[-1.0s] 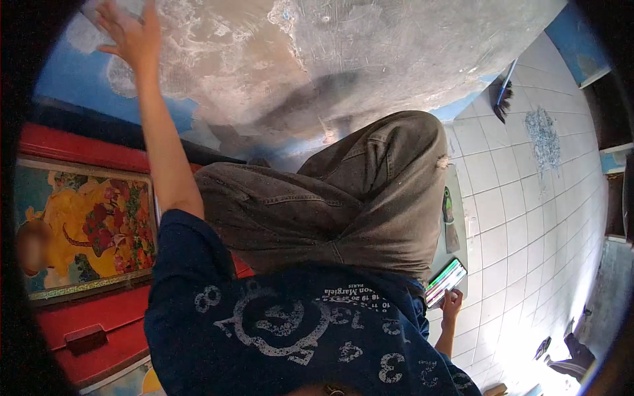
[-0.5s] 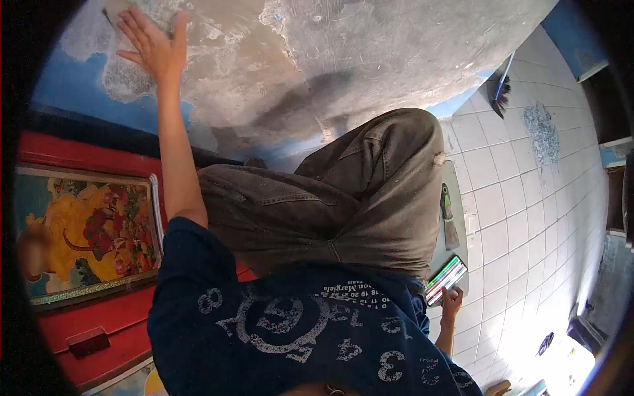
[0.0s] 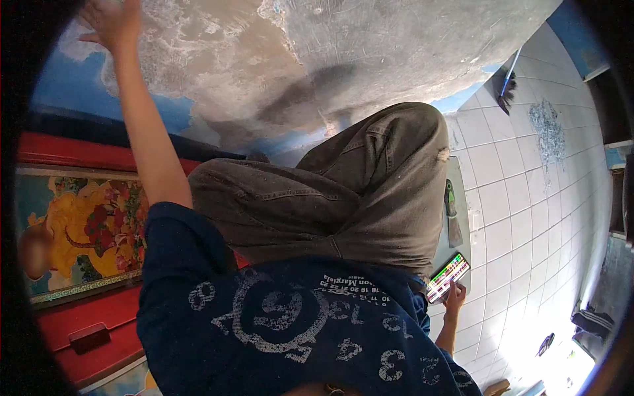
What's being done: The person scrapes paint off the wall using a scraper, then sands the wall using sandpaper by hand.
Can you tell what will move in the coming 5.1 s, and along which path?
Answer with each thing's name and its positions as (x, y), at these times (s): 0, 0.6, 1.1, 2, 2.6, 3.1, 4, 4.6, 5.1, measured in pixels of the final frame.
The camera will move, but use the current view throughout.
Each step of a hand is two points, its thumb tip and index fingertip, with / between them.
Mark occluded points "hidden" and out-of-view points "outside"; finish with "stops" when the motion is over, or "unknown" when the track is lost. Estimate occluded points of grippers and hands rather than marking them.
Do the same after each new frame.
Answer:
right hand: (451, 281)/(455, 282) (462, 266)/(454, 286) (466, 269)/(454, 285) (451, 280)/(455, 283) (445, 283)/(455, 283) (444, 284)/(456, 282) (447, 282)/(456, 283) (451, 280)/(456, 285) (425, 275)/(428, 274)

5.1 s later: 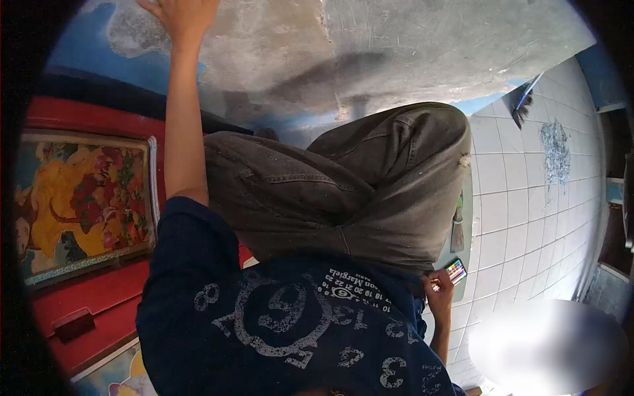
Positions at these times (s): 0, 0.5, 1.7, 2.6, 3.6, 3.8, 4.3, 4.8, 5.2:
right hand: (427, 278)/(431, 277) (417, 283)/(425, 276) (406, 292)/(405, 278) (423, 283)/(424, 279) (412, 278)/(419, 270) (427, 273)/(426, 279) (422, 268)/(428, 262) (415, 256)/(427, 251) (411, 281)/(418, 278)

